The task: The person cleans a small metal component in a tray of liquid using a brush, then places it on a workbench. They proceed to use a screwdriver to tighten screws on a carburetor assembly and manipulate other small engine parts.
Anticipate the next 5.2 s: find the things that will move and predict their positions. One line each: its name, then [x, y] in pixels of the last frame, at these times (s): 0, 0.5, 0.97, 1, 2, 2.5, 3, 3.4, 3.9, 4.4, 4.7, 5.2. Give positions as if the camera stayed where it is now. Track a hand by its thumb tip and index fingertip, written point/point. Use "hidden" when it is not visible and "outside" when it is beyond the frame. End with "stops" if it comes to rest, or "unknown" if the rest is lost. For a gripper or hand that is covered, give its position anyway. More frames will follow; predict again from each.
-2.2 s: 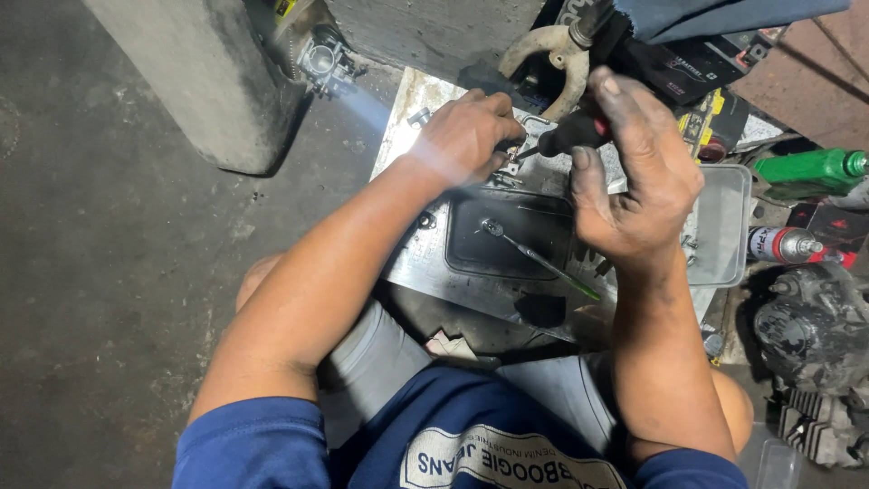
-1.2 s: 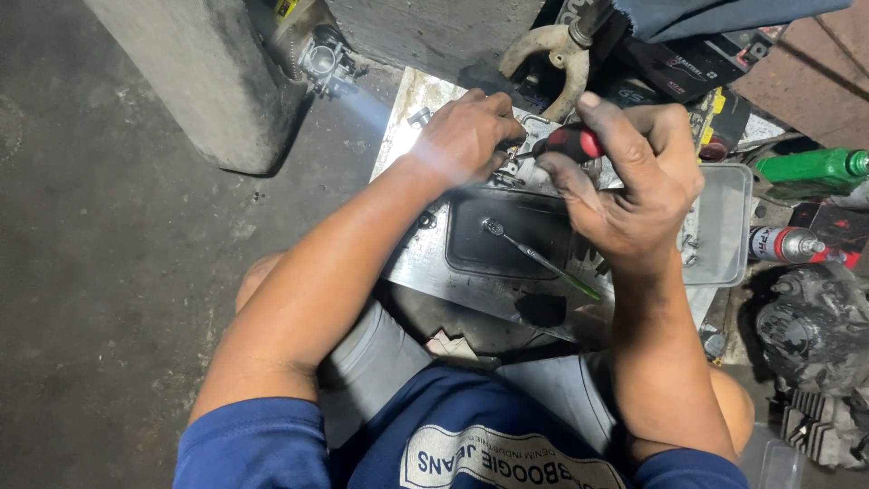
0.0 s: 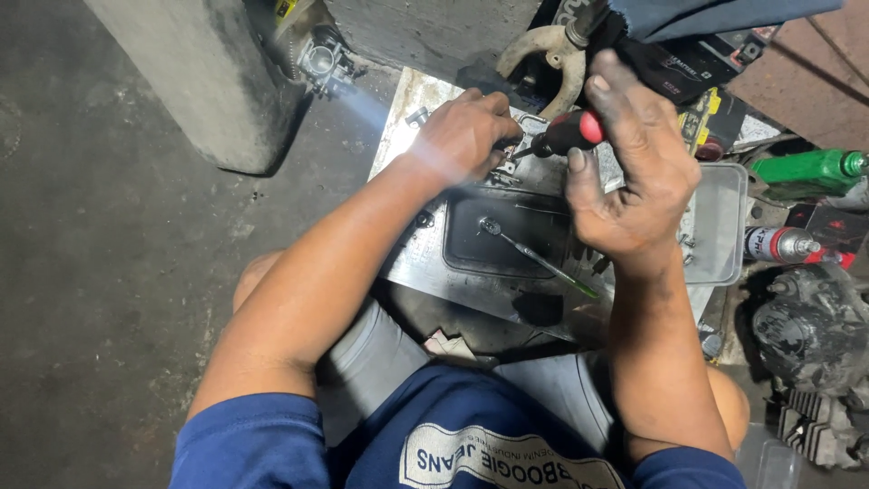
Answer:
red and black screwdriver: [566, 132] [572, 134] [582, 138] [582, 138] [579, 139] [574, 140] [573, 142] [574, 145] [575, 148] [581, 141] [582, 141] [578, 136]
left hand: [488, 157]/[514, 132] [489, 155]/[513, 131] [490, 157]/[519, 122] [489, 158]/[521, 117] [490, 166]/[504, 116] stops
right hand: [569, 148]/[591, 82] [548, 136]/[597, 83] [555, 142]/[600, 86] [550, 142]/[599, 87] [556, 140]/[606, 89] [546, 147]/[598, 97] [543, 144]/[600, 91] [540, 156]/[595, 102] [566, 168]/[600, 97] [567, 148]/[621, 79] [550, 150]/[602, 91] [559, 152]/[604, 86]

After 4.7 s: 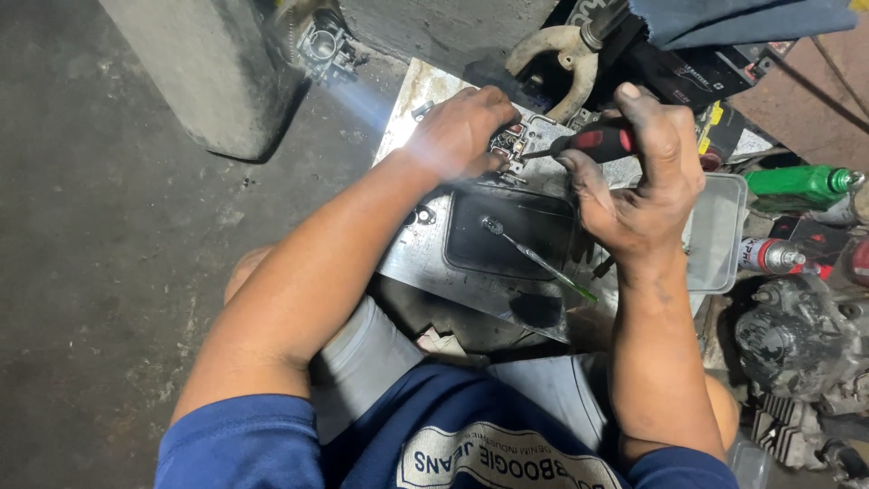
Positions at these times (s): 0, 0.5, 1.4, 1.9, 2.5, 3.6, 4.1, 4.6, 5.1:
red and black screwdriver: [597, 141] [594, 135] [602, 135] [621, 122] [523, 231] [504, 213] [514, 213] [706, 174] [704, 183]
metal screwdriver shaft: [535, 155] [536, 153] [542, 158] [548, 152] hidden hidden hidden [632, 249] [621, 250]
metal carburetor body: [508, 147] [510, 146] [508, 149] [516, 148] [511, 149] [475, 189] [508, 275] [530, 261] [529, 234]
metal tray of dark liquid: [508, 234] [508, 234] [508, 234] [508, 234] [508, 234] [538, 186] [541, 174] [567, 157] [567, 157]
left hand: [495, 163]/[509, 114] [497, 162]/[512, 116] [503, 165]/[508, 125] [493, 176]/[517, 119] [478, 173]/[522, 108] [463, 219]/[481, 143] [484, 304]/[525, 229] [513, 285]/[548, 233] [513, 258]/[540, 204]
right hand: [563, 148]/[624, 91] [572, 150]/[626, 86] [564, 146]/[622, 104] [568, 137]/[597, 117] [536, 246]/[537, 222] [536, 234]/[531, 224] [539, 237]/[546, 197] [688, 214]/[668, 179] [684, 226]/[657, 182]

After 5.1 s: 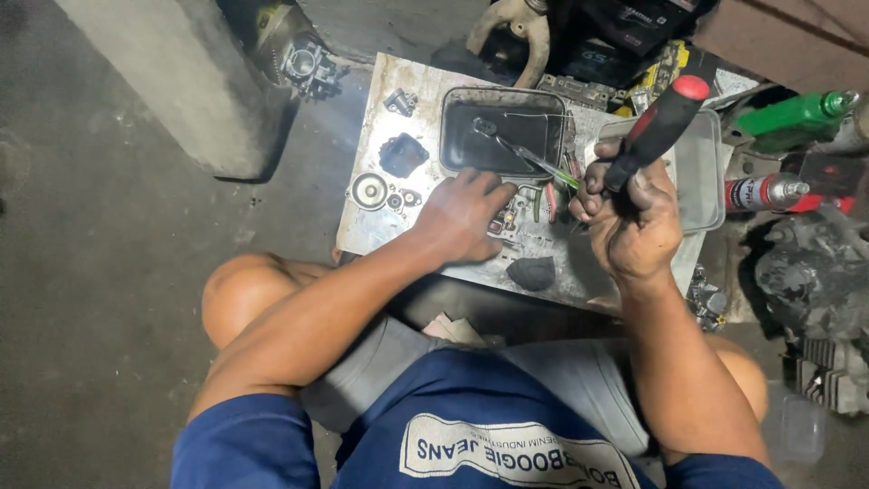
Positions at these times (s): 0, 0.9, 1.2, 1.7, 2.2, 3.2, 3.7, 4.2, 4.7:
red and black screwdriver: [652, 136] [512, 202] [507, 199] [495, 181] [505, 189] [568, 203] [648, 121] [655, 131] [644, 147]
metal screwdriver shaft: [584, 217] hidden hidden [601, 207] [613, 178] [599, 208] [593, 222] [559, 208] [537, 186]
left hand: [493, 244]/[510, 186] [508, 226]/[523, 175] [499, 211]/[497, 173] [491, 193]/[485, 157] [501, 204]/[499, 168] [548, 207]/[565, 169] [547, 189]/[554, 155] [525, 232]/[527, 212] [508, 212]/[513, 173]
right hand: [638, 182]/[609, 143] [519, 229]/[518, 195] [548, 213]/[537, 184] [638, 178]/[640, 165] [654, 175]/[634, 166] [589, 182]/[551, 181] [645, 160]/[623, 116] [612, 175]/[629, 130] [584, 169]/[595, 144]

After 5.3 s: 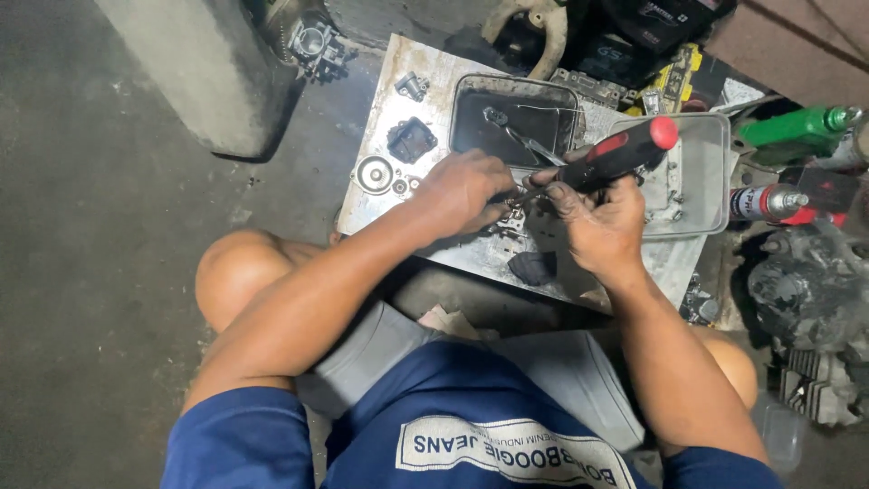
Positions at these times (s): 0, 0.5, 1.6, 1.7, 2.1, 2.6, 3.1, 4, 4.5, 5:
red and black screwdriver: [608, 159] [604, 162] [577, 185] [576, 187] [568, 189] [550, 184] [566, 187] [566, 172] [565, 168] [565, 181]
left hand: [500, 213]/[508, 190] [501, 209]/[509, 190] [515, 204]/[506, 196] [516, 202]/[508, 193] [511, 204]/[511, 194] [499, 214]/[507, 184] [498, 216]/[513, 167] [486, 229]/[509, 169] stops
right hand: [555, 186]/[571, 159] [545, 187]/[562, 164] [517, 197]/[541, 172] [525, 206]/[552, 156] [556, 208]/[571, 148] [540, 212]/[535, 134] [540, 202]/[567, 138] [559, 185]/[580, 128] [569, 177]/[582, 121] [571, 198]/[575, 128]

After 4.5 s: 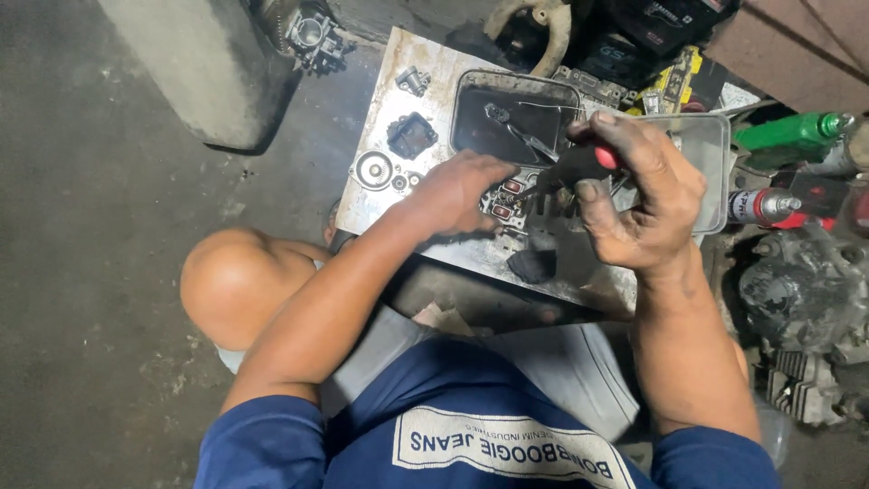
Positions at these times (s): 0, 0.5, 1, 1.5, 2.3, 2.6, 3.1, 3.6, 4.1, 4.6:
red and black screwdriver: [577, 167] [577, 180] [573, 178] [573, 185] [573, 185] [576, 181] stops
right hand: [580, 176]/[596, 120] [583, 197]/[590, 127] [577, 194]/[589, 131] [571, 198]/[584, 147] [549, 194]/[580, 146] [574, 200]/[585, 132] [570, 191]/[592, 128] [573, 198]/[591, 122] [573, 196]/[583, 136] [580, 193]/[586, 129]

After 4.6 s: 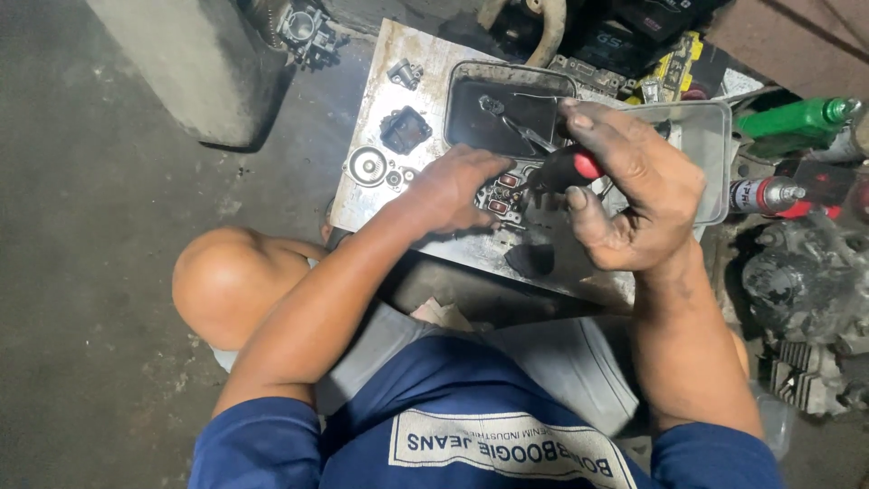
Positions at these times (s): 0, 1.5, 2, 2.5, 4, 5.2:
red and black screwdriver: [565, 170] [560, 169] [555, 173] [547, 173] [549, 169] [582, 152]
left hand: [486, 225]/[506, 161] [501, 203]/[506, 178] [500, 199]/[502, 186] [499, 199]/[499, 185] [497, 200]/[494, 184] [501, 197]/[502, 186]
right hand: [571, 186]/[575, 120] [565, 184]/[578, 118] [559, 192]/[563, 134] [537, 187]/[553, 138] [541, 188]/[553, 135] [550, 172]/[564, 151]

